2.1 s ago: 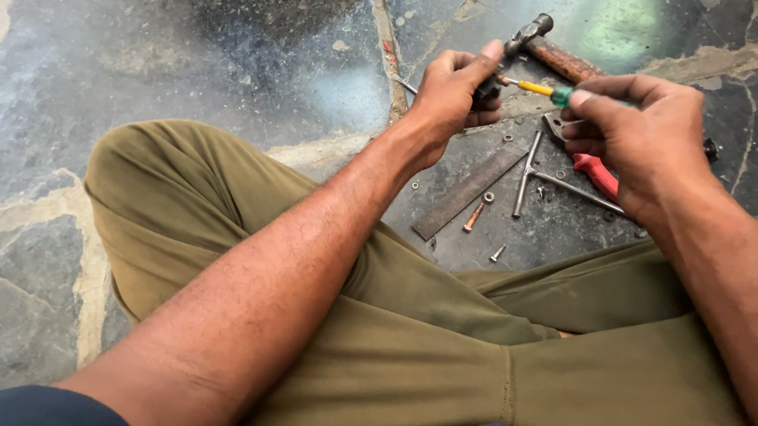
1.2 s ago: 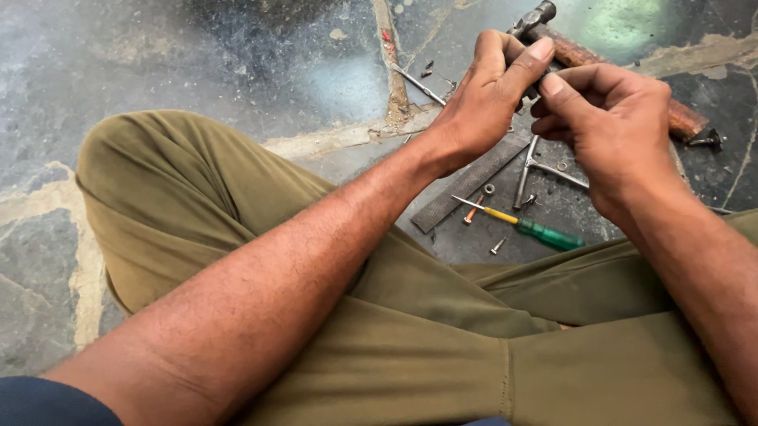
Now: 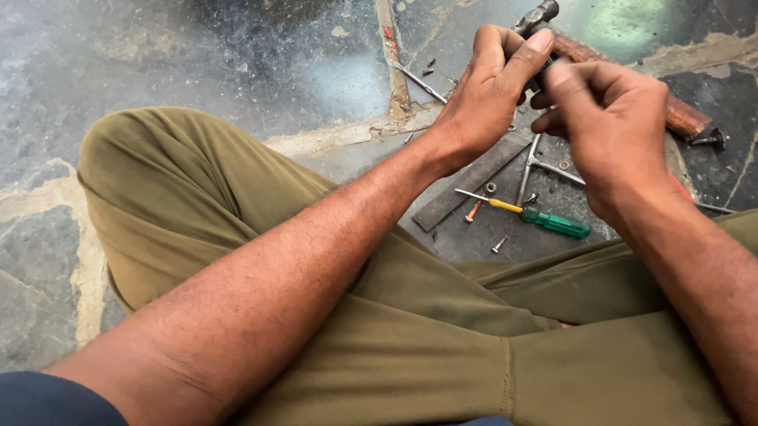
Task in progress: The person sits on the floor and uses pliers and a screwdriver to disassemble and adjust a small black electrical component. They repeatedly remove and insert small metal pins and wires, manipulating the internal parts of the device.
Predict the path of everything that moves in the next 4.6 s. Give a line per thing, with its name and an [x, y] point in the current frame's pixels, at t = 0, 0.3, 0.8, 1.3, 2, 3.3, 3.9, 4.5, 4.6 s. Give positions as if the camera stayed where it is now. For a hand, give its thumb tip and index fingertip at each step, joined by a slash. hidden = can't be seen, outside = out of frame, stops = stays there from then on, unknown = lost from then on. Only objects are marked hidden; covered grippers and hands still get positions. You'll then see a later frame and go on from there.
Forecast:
small black electrical component: [533, 75] [539, 73] [539, 71] [534, 77] [538, 79] [534, 88] [497, 81] [497, 58] [499, 57]
green and yellow screwdriver: [527, 214] [527, 214] [527, 214] [527, 214] [527, 214] [527, 214] [527, 214] [545, 198] [548, 198]
left hand: [540, 38]/[520, 55] [543, 39]/[523, 56] [540, 36]/[522, 54] [540, 41]/[522, 59] [542, 37]/[526, 58] [545, 39]/[527, 64] [494, 31]/[506, 70] [532, 76]/[481, 27] [532, 74]/[481, 25]
right hand: [553, 72]/[542, 81] [565, 64]/[541, 84] [558, 69]/[546, 79] [551, 74]/[541, 81] [554, 73]/[551, 76] [555, 80]/[553, 81] [524, 109]/[534, 138] [547, 216]/[549, 184] [551, 216]/[557, 187]

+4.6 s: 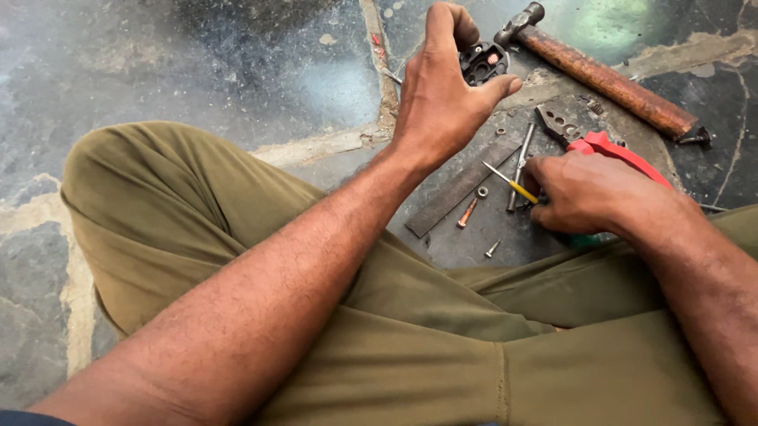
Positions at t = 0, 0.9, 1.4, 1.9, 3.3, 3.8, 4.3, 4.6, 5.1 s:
small black electrical component: [483, 64] [484, 69] [462, 56] [438, 58] [490, 58] [509, 66] stops
green and yellow screwdriver: [537, 201] [534, 205] [549, 182] [557, 221] [541, 197] stops
copper bolt: [468, 212] [468, 212] [468, 212] [468, 212] [531, 73] [521, 75] stops
left hand: [516, 80]/[464, 34] [503, 79]/[470, 45] [490, 53]/[464, 64] [430, 17]/[440, 44] [504, 88]/[487, 32] [520, 102]/[513, 36] [522, 100]/[512, 35] [527, 99]/[514, 36] [524, 92]/[510, 34]
right hand: [541, 218]/[546, 189] [537, 220]/[545, 196] [549, 195]/[556, 172] [500, 216]/[517, 197] [565, 69]/[562, 63] [548, 72]/[552, 67] [540, 82]/[537, 74] [543, 73]/[545, 63] [531, 81]/[544, 64]

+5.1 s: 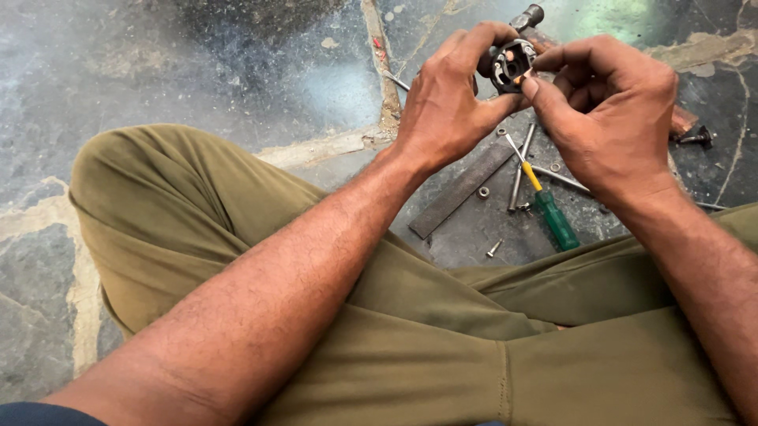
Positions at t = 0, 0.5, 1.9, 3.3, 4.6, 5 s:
small black electrical component: [513, 65] [513, 63] [509, 41] [449, 54] [470, 103] [474, 105]
copper bolt: [520, 79] [520, 78] [515, 56] [482, 60] [493, 92] [494, 96]
left hand: [524, 93]/[510, 36] [524, 87]/[515, 26] [534, 71]/[508, 6] [478, 25]/[461, 36] [483, 63]/[488, 96] [488, 65]/[489, 100]
right hand: [531, 82]/[545, 66] [528, 80]/[545, 75] [547, 63]/[558, 67] [586, 66]/[588, 73] [540, 145]/[532, 130] [535, 172]/[513, 150]

